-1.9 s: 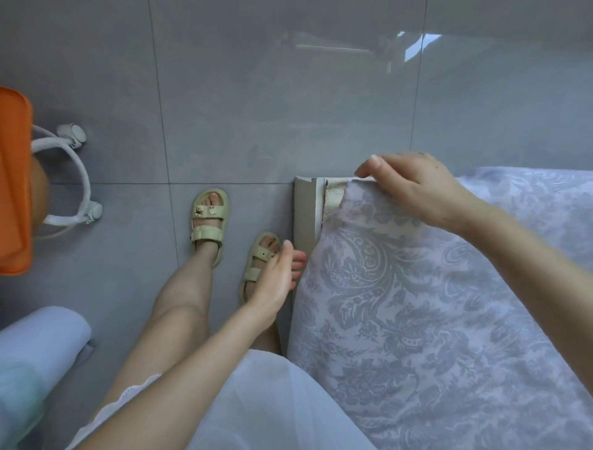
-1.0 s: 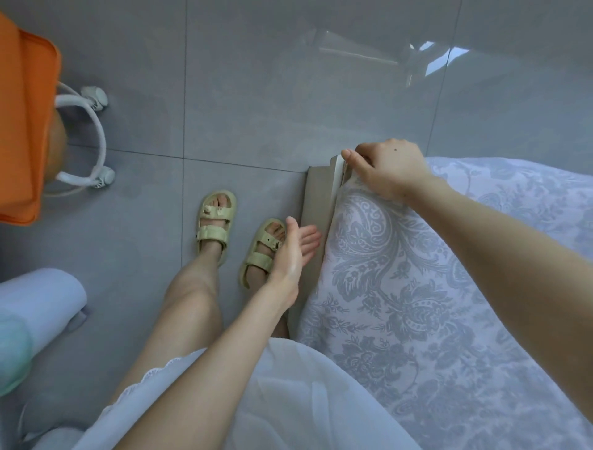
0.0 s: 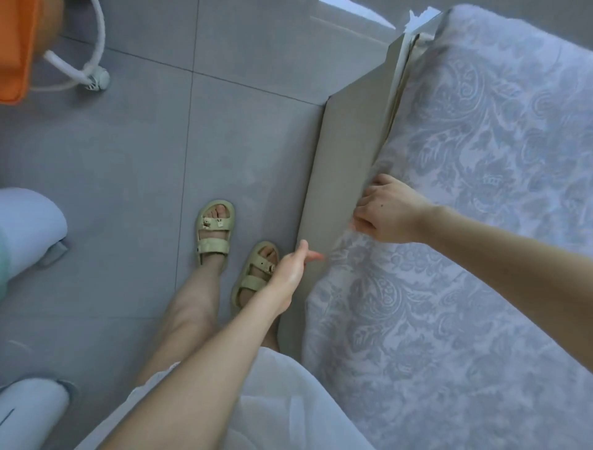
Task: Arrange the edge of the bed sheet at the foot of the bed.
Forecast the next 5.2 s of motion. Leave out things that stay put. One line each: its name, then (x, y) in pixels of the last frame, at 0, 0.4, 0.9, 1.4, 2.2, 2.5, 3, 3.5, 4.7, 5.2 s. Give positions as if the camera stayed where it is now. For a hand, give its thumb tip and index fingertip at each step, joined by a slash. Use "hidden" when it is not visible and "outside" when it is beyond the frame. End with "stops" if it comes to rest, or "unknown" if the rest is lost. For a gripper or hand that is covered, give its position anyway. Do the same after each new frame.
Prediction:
lavender floral bed sheet: (473, 306) (457, 322) (469, 313) (458, 305) (467, 311) (457, 320) (454, 354) (423, 372) (469, 247) (469, 247)
left hand: (306, 243)/(327, 260) (315, 274)/(335, 279) (365, 248)/(383, 251) (321, 278)/(344, 293) (365, 230)/(390, 247) (315, 260)/(342, 280) (312, 279)/(332, 294) (289, 374)/(307, 385) (269, 343)/(289, 349) (352, 238)/(369, 270)
right hand: (351, 219)/(376, 225) (334, 240)/(358, 235) (337, 243)/(377, 242) (332, 230)/(369, 229) (334, 237)/(379, 233) (328, 221)/(371, 225) (331, 252)/(359, 251) (296, 377)/(312, 371) (299, 387)/(306, 365) (469, 294)/(449, 290)

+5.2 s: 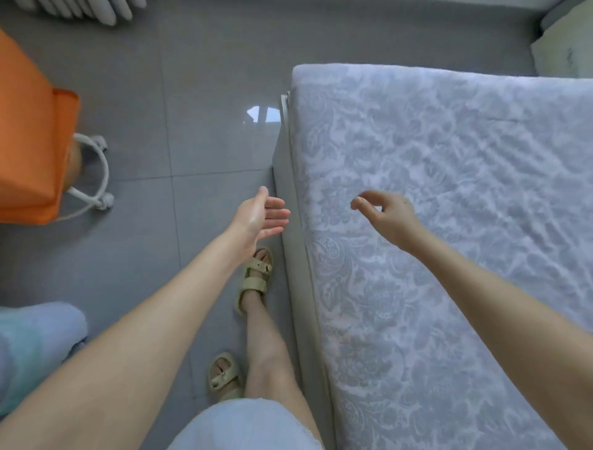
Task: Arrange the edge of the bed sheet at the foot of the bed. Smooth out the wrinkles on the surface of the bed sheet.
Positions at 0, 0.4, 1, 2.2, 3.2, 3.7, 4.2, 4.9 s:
lavender floral bed sheet: (463, 232) (463, 232) (447, 105) (437, 97) (569, 348) stops
left hand: (262, 187)/(283, 205) (324, 45)/(323, 68) (372, 62)/(374, 84) (355, 64)/(358, 82) (358, 63)/(351, 78) (378, 48)/(373, 58) outside outside
right hand: (356, 198)/(351, 207) (397, 79)/(390, 86) (388, 56)/(389, 90) (377, 76)/(394, 93) (400, 58)/(402, 65) (427, 55)/(407, 73) outside outside

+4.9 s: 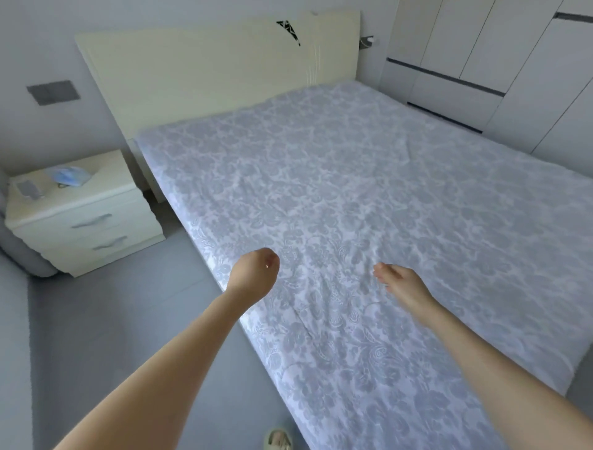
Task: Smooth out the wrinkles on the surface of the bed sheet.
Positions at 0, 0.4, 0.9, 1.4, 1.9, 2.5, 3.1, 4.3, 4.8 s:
lavender floral bed sheet: (361, 204) (361, 204) (361, 204) (301, 258) (313, 269) (343, 289) (360, 315) (349, 218) (349, 218)
left hand: (272, 254)/(270, 270) (238, 198)/(240, 201) (265, 187)/(268, 185) (249, 207)/(254, 202) (267, 205)/(271, 202) (289, 237)/(291, 235) (314, 347)/(326, 349) (475, 382)/(463, 380) (534, 312)/(546, 318)
right hand: (375, 262)/(378, 279) (320, 204)/(323, 212) (303, 198)/(310, 194) (256, 224)/(258, 220) (296, 216)/(308, 215) (317, 265)/(325, 261) (362, 405)/(384, 420) outside outside

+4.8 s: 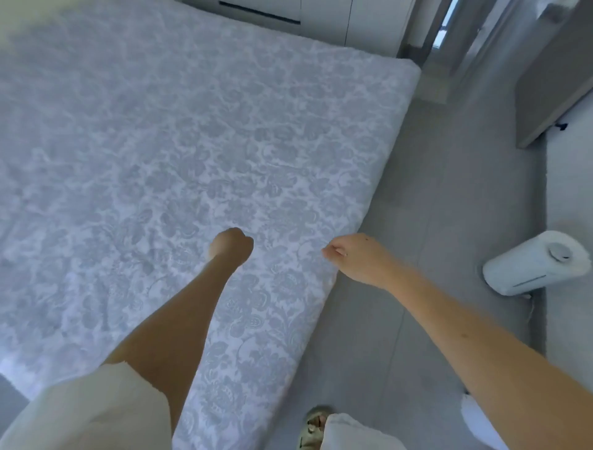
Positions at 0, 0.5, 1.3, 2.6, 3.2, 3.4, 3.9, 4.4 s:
lavender floral bed sheet: (185, 167) (185, 167) (185, 167) (240, 194) (172, 248) (188, 241) (179, 237) (207, 192)
left hand: (238, 245)/(239, 250) (256, 149)/(258, 154) (238, 139)/(227, 143) (335, 201)/(322, 211) (256, 286)/(240, 297) (293, 309)/(280, 320) (257, 265)/(241, 273) (287, 181)/(272, 185)
right hand: (324, 245)/(337, 260) (325, 124)/(323, 131) (268, 123)/(257, 120) (347, 162)/(333, 168) (235, 213)/(224, 205) (325, 272)/(311, 282) (261, 245)/(246, 249) (293, 156)/(278, 154)

